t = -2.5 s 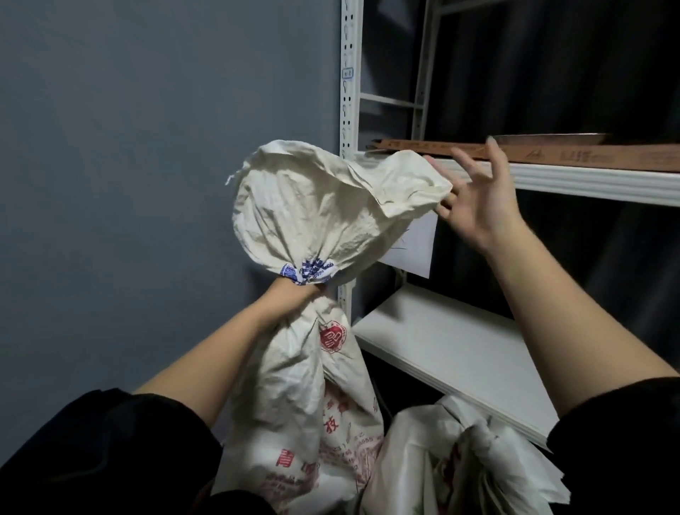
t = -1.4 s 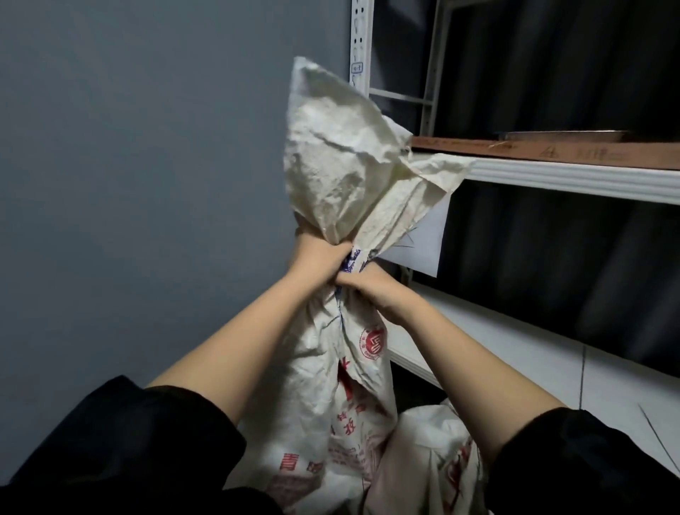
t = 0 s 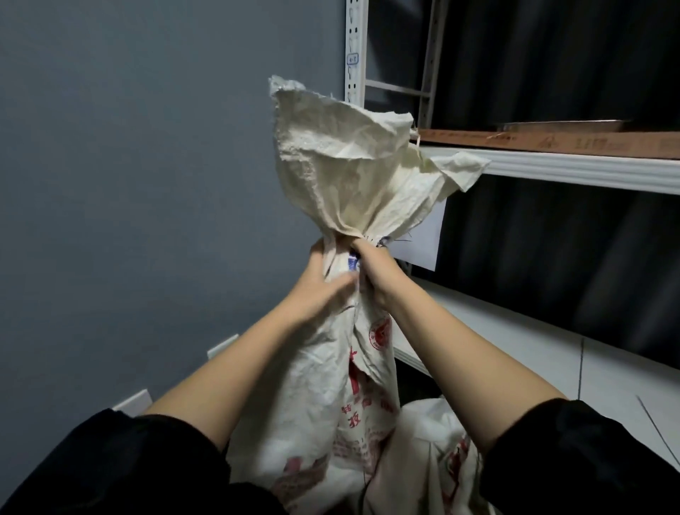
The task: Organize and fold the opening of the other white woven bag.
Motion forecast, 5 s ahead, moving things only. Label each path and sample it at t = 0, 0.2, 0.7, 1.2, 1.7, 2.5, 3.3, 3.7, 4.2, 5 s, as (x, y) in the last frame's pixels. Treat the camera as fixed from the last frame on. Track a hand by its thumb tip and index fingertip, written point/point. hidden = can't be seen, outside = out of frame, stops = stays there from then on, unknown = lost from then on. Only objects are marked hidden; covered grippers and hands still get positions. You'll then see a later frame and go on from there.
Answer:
white woven bag with red text and blue logo: (329, 361) (329, 367) (325, 369) (326, 377) (321, 383) (323, 398) (311, 396) (316, 407) (311, 420) (318, 416)
left hand: (361, 269)/(336, 240) (371, 298)/(333, 258) (341, 275)/(338, 282) (368, 299)/(365, 274) (343, 290)/(348, 287) (352, 326)/(352, 297) (348, 334)/(349, 326) (336, 325)/(329, 301) (349, 348)/(359, 305) (343, 317)/(335, 329)
right hand: (340, 245)/(332, 242) (335, 230)/(330, 232) (341, 271)/(346, 279) (338, 230)/(336, 241) (344, 229)/(343, 230) (323, 265)/(325, 259) (344, 292)/(319, 271) (355, 329)/(355, 302) (361, 354)/(358, 356) (346, 342)/(336, 316)

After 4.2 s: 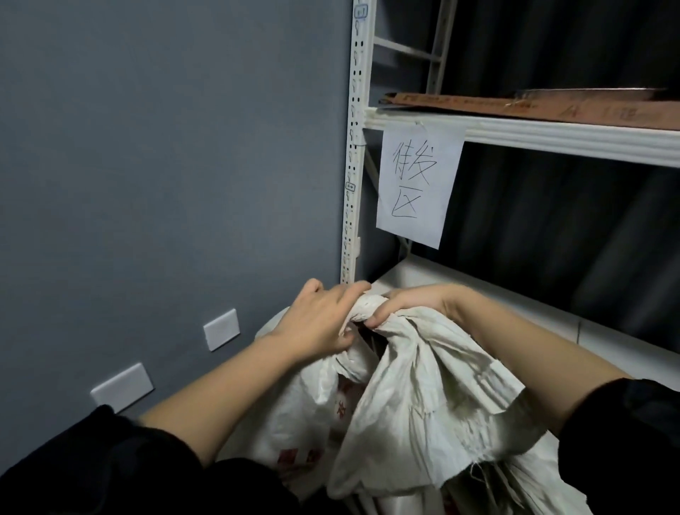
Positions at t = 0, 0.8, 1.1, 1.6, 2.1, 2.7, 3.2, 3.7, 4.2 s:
left hand: (353, 325)/(365, 281) (347, 294)/(338, 306) (370, 306)/(368, 320) (367, 321)/(339, 309) (322, 329)/(335, 313) (369, 336)/(382, 298) (355, 292)/(361, 285) (356, 305)/(351, 314) (349, 316)/(337, 291)
right hand: (367, 332)/(362, 334) (351, 319)/(340, 292) (381, 309)/(353, 280) (378, 293)/(379, 284) (369, 347)/(363, 336) (366, 339)/(364, 284) (399, 318)/(365, 281) (352, 322)/(359, 246) (381, 305)/(378, 285)

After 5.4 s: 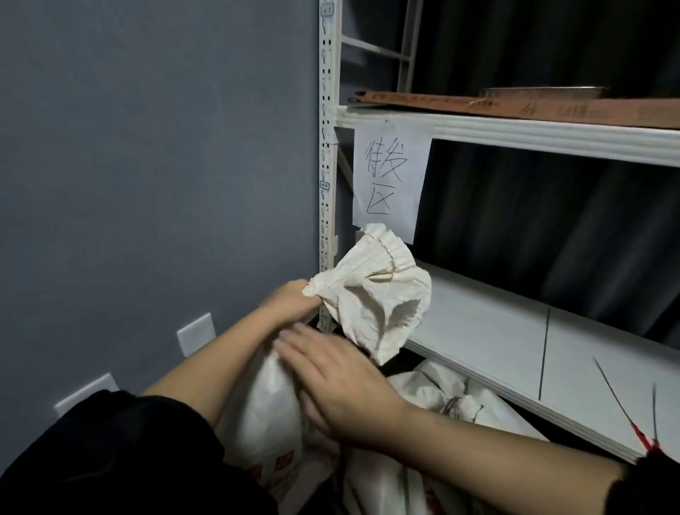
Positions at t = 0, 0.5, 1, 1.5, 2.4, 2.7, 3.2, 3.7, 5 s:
white woven bag with red text and blue logo: (274, 409) (289, 408) (291, 415) (284, 421) (286, 399) (285, 398) (286, 397) (283, 399) (288, 410)
left hand: (333, 291)/(322, 303) (347, 320)/(335, 321) (321, 323)/(325, 303) (300, 343)/(270, 326) (297, 316)/(296, 313) (299, 316)/(301, 308) (299, 315)/(289, 301) (291, 303)/(285, 293) (294, 303)/(283, 292)
right hand: (304, 385)/(283, 339) (358, 324)/(345, 272) (348, 356)/(346, 342) (346, 338)/(337, 321) (314, 337)/(312, 313) (307, 325)/(313, 311) (304, 330)/(312, 309) (282, 347)/(284, 303) (297, 370)/(321, 346)

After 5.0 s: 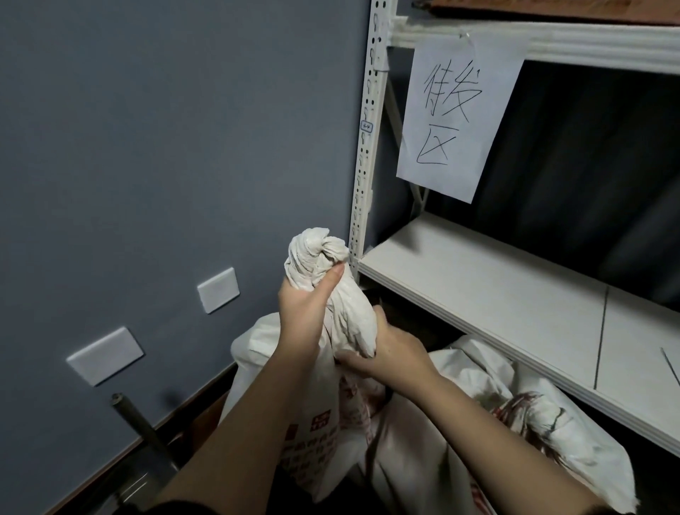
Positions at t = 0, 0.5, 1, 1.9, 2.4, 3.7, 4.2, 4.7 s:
white woven bag with red text and blue logo: (327, 393) (332, 389) (330, 384) (334, 376) (312, 376) (298, 367) (295, 369) (303, 368)
left hand: (338, 266)/(324, 251) (337, 262)/(327, 250) (351, 267)/(356, 265) (351, 267)/(344, 256) (325, 295)/(306, 253) (294, 315)/(269, 310) (290, 313)/(272, 316) (322, 333)/(277, 305)
right hand: (338, 346)/(365, 320) (332, 331)/(358, 285) (316, 324)/(342, 269) (321, 318)/(342, 281) (293, 322)/(319, 307) (298, 333)/(304, 326) (289, 343)/(296, 328) (318, 352)/(329, 330)

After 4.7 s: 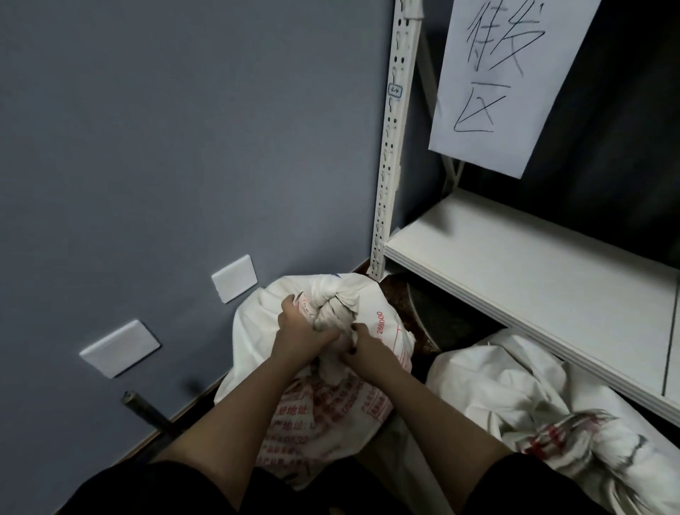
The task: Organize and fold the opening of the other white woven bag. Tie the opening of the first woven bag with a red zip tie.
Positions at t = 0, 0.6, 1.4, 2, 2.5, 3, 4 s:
white woven bag with red text and blue logo: (322, 372) (329, 390) (414, 385) stops
left hand: (343, 330)/(294, 297) (357, 305)/(335, 276) outside outside outside outside outside
right hand: (340, 349)/(352, 324) (388, 365)/(381, 344) outside outside outside outside outside

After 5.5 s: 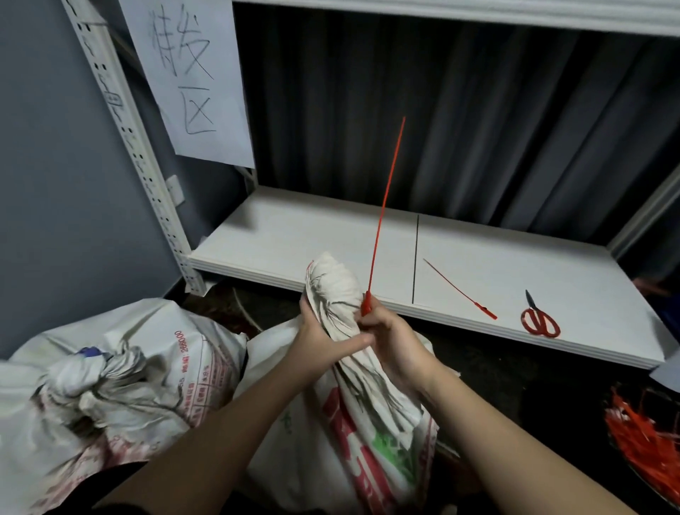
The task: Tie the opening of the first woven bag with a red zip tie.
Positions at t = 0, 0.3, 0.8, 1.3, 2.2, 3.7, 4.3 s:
red zip tie: (382, 218) (333, 232) (291, 282) (384, 309) hidden (370, 327) (372, 326)
left hand: (374, 339)/(321, 297) (361, 328)/(349, 301) (369, 330)/(338, 288) (365, 321)/(334, 296) (359, 342)/(333, 291) (337, 315)/(345, 330) (338, 314)/(351, 326)
right hand: (358, 319)/(342, 306) (375, 294)/(366, 309) (369, 311)/(367, 304) (383, 309)/(385, 303) (340, 327)/(361, 309) (372, 329)/(374, 319) (377, 331)/(373, 323)

